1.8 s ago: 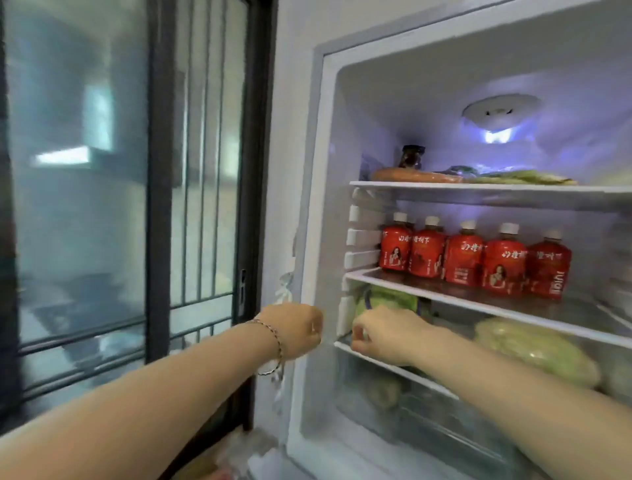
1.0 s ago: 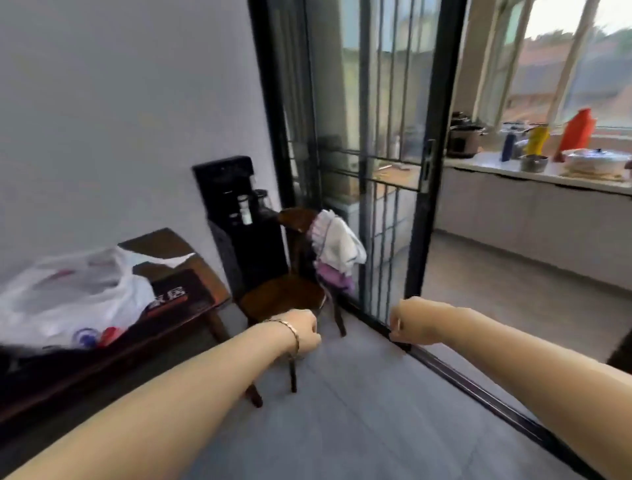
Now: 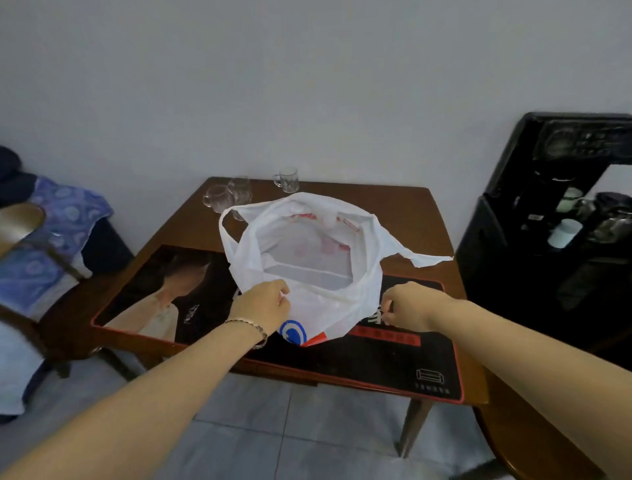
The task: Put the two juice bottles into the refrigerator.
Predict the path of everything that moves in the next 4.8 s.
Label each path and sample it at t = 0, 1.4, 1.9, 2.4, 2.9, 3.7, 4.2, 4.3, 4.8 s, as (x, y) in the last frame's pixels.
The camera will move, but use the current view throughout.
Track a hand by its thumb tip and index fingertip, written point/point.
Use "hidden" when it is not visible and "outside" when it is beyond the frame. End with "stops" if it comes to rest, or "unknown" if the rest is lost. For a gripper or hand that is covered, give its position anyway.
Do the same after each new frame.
red juice bottle with white cap: hidden (316, 310) (331, 308) (333, 311) (336, 297) hidden hidden hidden hidden
red juice bottle with white cap: hidden (291, 311) (294, 315) (302, 302) (297, 246) hidden hidden hidden hidden
left hand: (283, 292)/(287, 285) (256, 292)/(256, 299) (288, 298)/(287, 302) (303, 295)/(294, 291) (312, 240)/(312, 233) unknown
right hand: (379, 314)/(381, 314) (307, 302)/(315, 298) (327, 308)/(337, 300) (328, 310)/(338, 301) (333, 285)/(348, 284) unknown

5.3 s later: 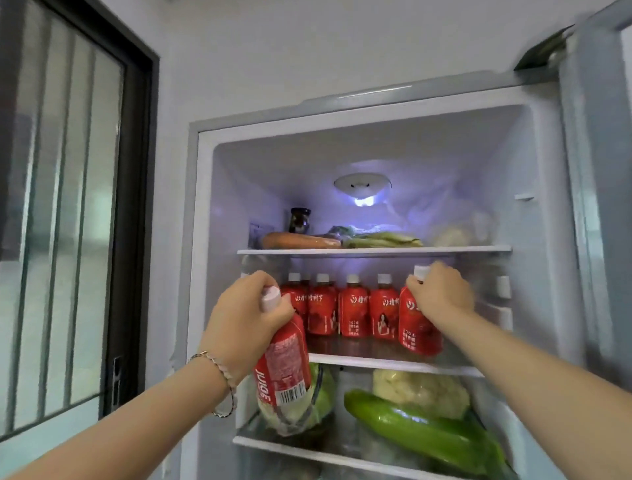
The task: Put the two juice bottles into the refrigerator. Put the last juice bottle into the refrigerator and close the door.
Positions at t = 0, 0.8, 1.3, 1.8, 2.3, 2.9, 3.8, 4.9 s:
red juice bottle with white cap: (419, 319) (411, 307) (417, 312) stops
red juice bottle with white cap: (281, 354) (273, 313) (301, 314) (283, 309) (271, 315) stops
left hand: (290, 293)/(280, 301) (274, 274)/(271, 276) (279, 308)/(284, 301) (278, 339)/(281, 350) (282, 356)/(275, 351) unknown
right hand: (413, 274)/(431, 276) (397, 317)/(423, 290) (279, 318)/(305, 290) (267, 311)/(293, 305) (281, 352)/(286, 350) unknown

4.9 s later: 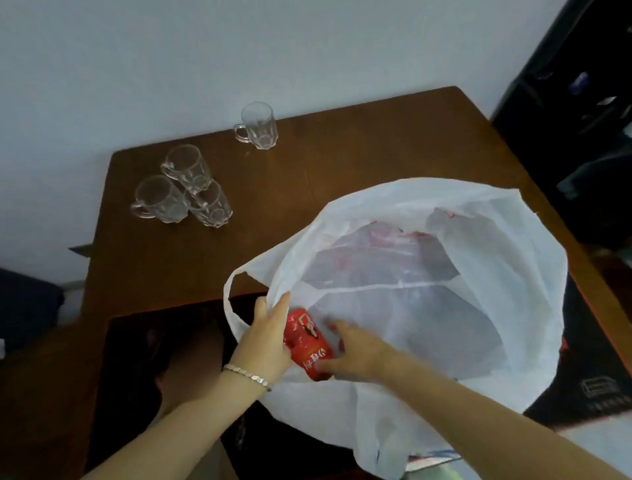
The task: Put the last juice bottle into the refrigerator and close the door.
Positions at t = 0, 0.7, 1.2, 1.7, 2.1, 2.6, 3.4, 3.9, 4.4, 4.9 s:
red juice bottle with white cap: (308, 344) (283, 353) (353, 344) (368, 328) (515, 333) hidden hidden hidden hidden hidden
white plastic shopping bag: (410, 312) (393, 352) (403, 367) (395, 337) (399, 352) outside hidden hidden hidden hidden
left hand: (280, 335)/(288, 286) (262, 360)/(271, 306) (270, 361)/(282, 303) (282, 336)/(276, 279) (355, 298)/(344, 264) unknown
right hand: (314, 367)/(326, 321) (255, 381)/(301, 329) (366, 315)/(375, 312) (363, 315)/(381, 308) (509, 309)/(544, 281) unknown

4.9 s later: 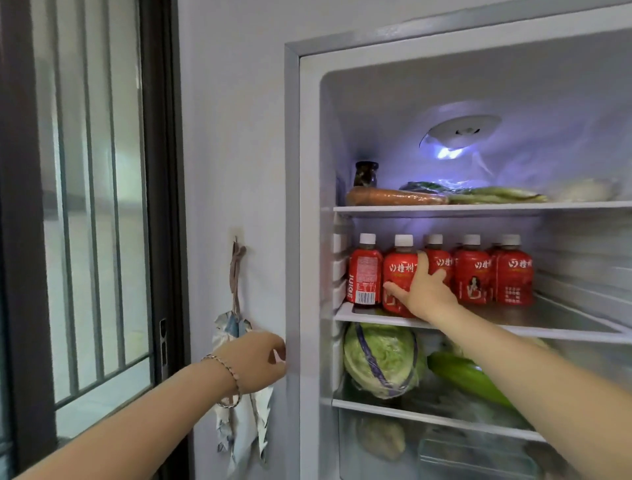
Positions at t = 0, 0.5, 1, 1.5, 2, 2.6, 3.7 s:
left hand: (288, 357)/(291, 360) (299, 347)/(279, 363) (303, 404)/(290, 422) outside unknown
right hand: (385, 277)/(420, 251) (388, 291)/(423, 255) (481, 389)/(480, 396) unknown

